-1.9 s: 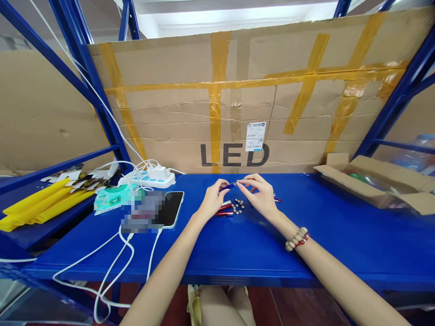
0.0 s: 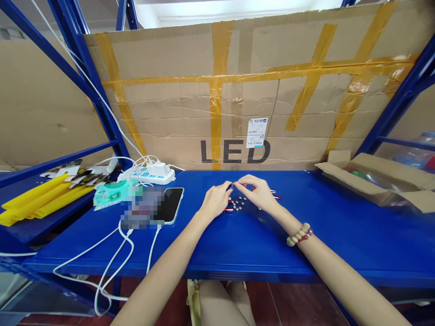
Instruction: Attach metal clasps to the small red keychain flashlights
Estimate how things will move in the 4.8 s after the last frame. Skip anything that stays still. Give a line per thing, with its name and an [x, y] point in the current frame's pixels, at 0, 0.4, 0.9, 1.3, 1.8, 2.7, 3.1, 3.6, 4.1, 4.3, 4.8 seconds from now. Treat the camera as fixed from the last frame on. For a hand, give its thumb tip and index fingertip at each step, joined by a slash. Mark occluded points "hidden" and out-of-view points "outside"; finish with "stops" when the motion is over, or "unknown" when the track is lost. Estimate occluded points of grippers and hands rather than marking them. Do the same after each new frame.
small silver button battery: [234, 184] [250, 194] [270, 208] [265, 208] [253, 199] [236, 184] hidden hidden hidden hidden hidden
right hand: [237, 183]/[235, 186] [260, 223]/[260, 214] [252, 198]/[253, 197] [263, 213]/[265, 208] [257, 204]/[253, 202] [238, 186]/[236, 183] [236, 186]/[232, 182] [247, 186]/[245, 187] [245, 190]/[246, 192] [246, 190]/[250, 194] [241, 179]/[239, 181]

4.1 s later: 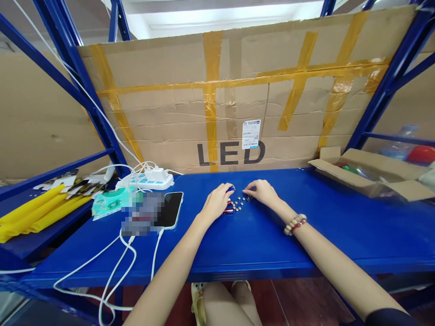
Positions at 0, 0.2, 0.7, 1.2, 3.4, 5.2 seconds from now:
blue mini flashlight body: [230, 188] [229, 187] [234, 187] [240, 190] [220, 186] hidden
blue metal clasp with end cap: hidden hidden hidden hidden [254, 192] [240, 179]
left hand: [232, 190]/[236, 189] [230, 187]/[234, 190] [235, 188]/[241, 190] [238, 192]/[244, 191] [231, 185]/[225, 189] unknown
right hand: [244, 191]/[245, 193] [244, 191]/[248, 194] [239, 180]/[238, 182] [243, 189]/[244, 191] [253, 190]/[257, 193] [240, 183]/[233, 181]

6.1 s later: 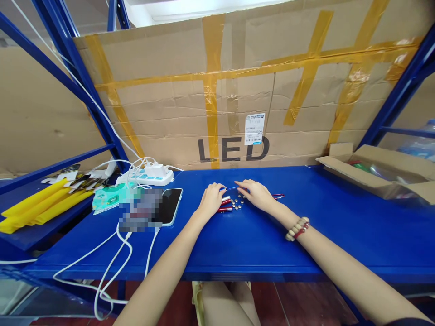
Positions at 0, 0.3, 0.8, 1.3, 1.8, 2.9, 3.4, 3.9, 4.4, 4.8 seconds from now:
blue mini flashlight body: [222, 189] [217, 189] [194, 206] hidden hidden [228, 188] [231, 188] [216, 178] stops
left hand: [224, 189]/[226, 189] [220, 190]/[223, 187] [227, 195]/[225, 195] [212, 187]/[207, 185] [208, 193]/[206, 194] [232, 189]/[234, 187] [234, 190]/[237, 188] [219, 178]/[221, 175] [219, 178]/[223, 174] [213, 190]/[219, 191]
right hand: [238, 188]/[234, 184] [238, 194]/[239, 195] [241, 197]/[241, 197] [260, 175]/[258, 175] [272, 192]/[277, 190] [240, 182]/[238, 180] [235, 187]/[235, 188] [232, 187]/[229, 185] [232, 187]/[232, 188] [234, 190]/[234, 191]

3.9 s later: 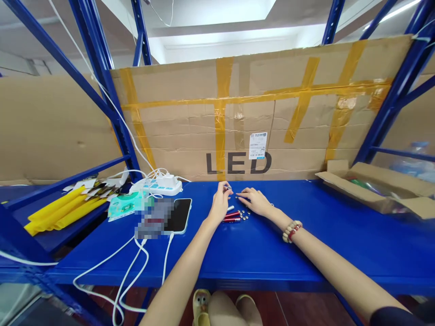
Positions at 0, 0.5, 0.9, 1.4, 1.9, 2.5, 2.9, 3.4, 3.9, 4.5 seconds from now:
left hand: [229, 189]/[230, 186] [229, 189]/[232, 185] [221, 200]/[227, 202] [228, 195]/[232, 192] [229, 195]/[233, 191] [225, 194]/[228, 190] [226, 192]/[230, 189] [228, 195]/[230, 192] [231, 198]/[232, 193] [230, 198]/[232, 193]
right hand: [239, 198]/[236, 196] [238, 198]/[238, 199] [241, 200]/[241, 202] [234, 191]/[234, 192] [233, 189]/[233, 191] [236, 190]/[233, 191] [234, 205]/[230, 205] [241, 199]/[239, 201] [233, 191]/[232, 192] [233, 192]/[232, 195]

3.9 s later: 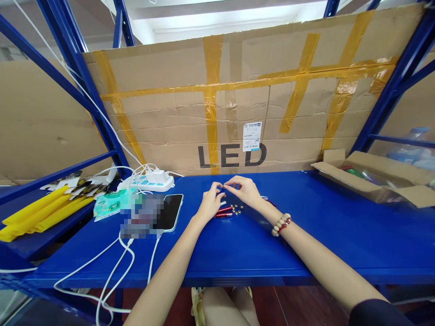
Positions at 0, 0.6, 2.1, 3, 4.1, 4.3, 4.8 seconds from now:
blue mini flashlight body: [220, 188] [220, 188] [221, 187] [210, 186] stops
blue metal clasp with end cap: hidden hidden hidden [244, 190] [228, 188] [225, 186] [223, 186]
left hand: [223, 193]/[224, 188] [222, 193]/[224, 188] [222, 191]/[226, 186] [214, 186]/[213, 186] [225, 182]/[218, 186] [223, 181]/[216, 185] [225, 186]/[214, 185]
right hand: [224, 186]/[224, 187] [224, 187]/[224, 190] [226, 187]/[225, 188] [245, 191]/[245, 190] [229, 184]/[226, 184] stops

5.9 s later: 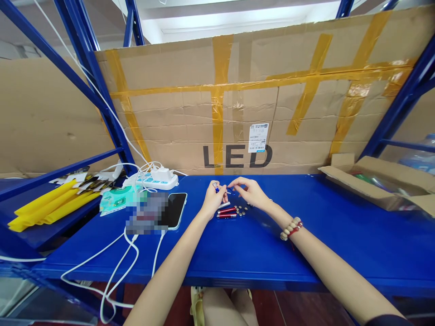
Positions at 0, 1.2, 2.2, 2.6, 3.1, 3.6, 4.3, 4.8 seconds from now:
left hand: [229, 183]/[220, 186] [227, 178]/[221, 185] [224, 183]/[220, 187] [224, 183]/[220, 187] [225, 182]/[221, 187] [228, 184]/[223, 187] [234, 186]/[219, 185] [237, 190]/[222, 188]
right hand: [233, 186]/[228, 188] [231, 185]/[227, 187] [229, 190]/[222, 183] [226, 193]/[224, 195] [227, 190]/[224, 193] [231, 185]/[228, 186] [238, 194]/[237, 193] [233, 187]/[231, 189]

